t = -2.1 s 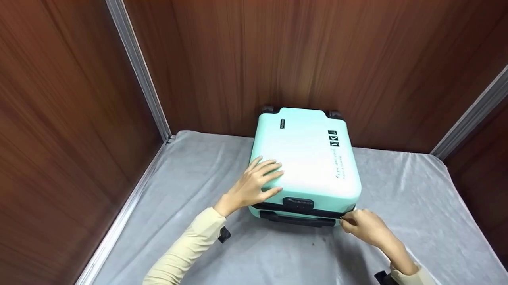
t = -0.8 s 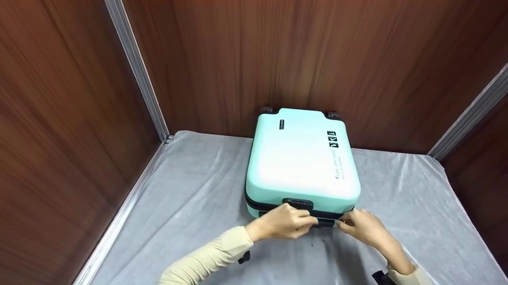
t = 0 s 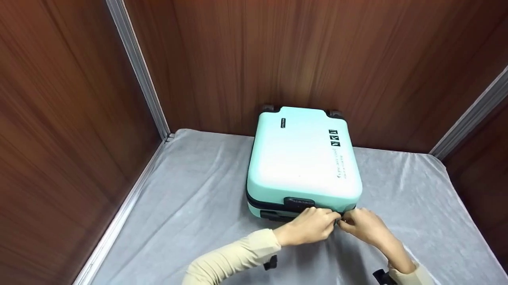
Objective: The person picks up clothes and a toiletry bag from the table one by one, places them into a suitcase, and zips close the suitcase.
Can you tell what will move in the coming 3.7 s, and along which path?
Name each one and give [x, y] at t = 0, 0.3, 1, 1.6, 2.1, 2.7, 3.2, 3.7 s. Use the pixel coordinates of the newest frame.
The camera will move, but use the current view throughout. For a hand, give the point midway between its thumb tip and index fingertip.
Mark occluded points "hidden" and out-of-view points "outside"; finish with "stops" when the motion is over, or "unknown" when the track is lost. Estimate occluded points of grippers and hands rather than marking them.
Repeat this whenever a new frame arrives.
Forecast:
right hand: [347, 222] [346, 221] [349, 225] [349, 195] [333, 187] stops

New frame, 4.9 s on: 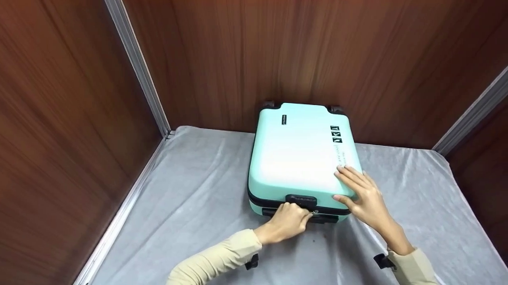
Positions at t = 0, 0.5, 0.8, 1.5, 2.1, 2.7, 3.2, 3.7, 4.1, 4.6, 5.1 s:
left hand: [312, 216] [306, 216] [300, 215] [281, 210] [278, 211] [285, 211] [283, 213] [271, 212] [268, 212] [269, 209] [277, 209]

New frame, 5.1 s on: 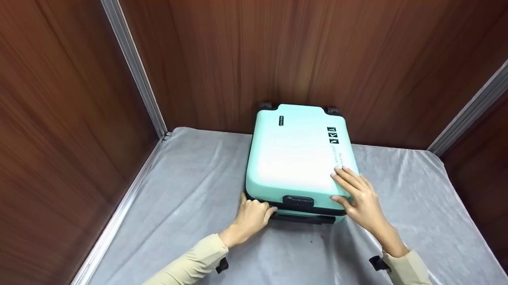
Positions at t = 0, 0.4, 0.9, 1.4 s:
left hand: [274, 210] [271, 211] [259, 210] [249, 203]

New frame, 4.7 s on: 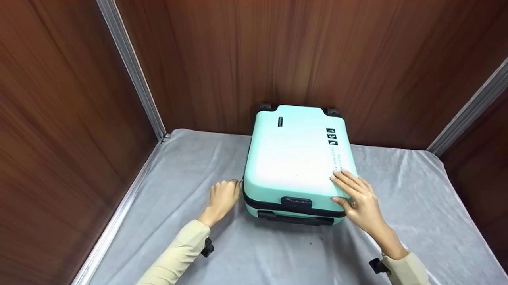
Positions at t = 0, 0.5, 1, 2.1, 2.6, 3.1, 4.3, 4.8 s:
left hand: [241, 184] [243, 176] [245, 172] [248, 165] [251, 156] [254, 157] [256, 159] [253, 155]
right hand: [335, 187] [335, 186] [335, 186] [339, 180] [351, 170] [354, 166] stops

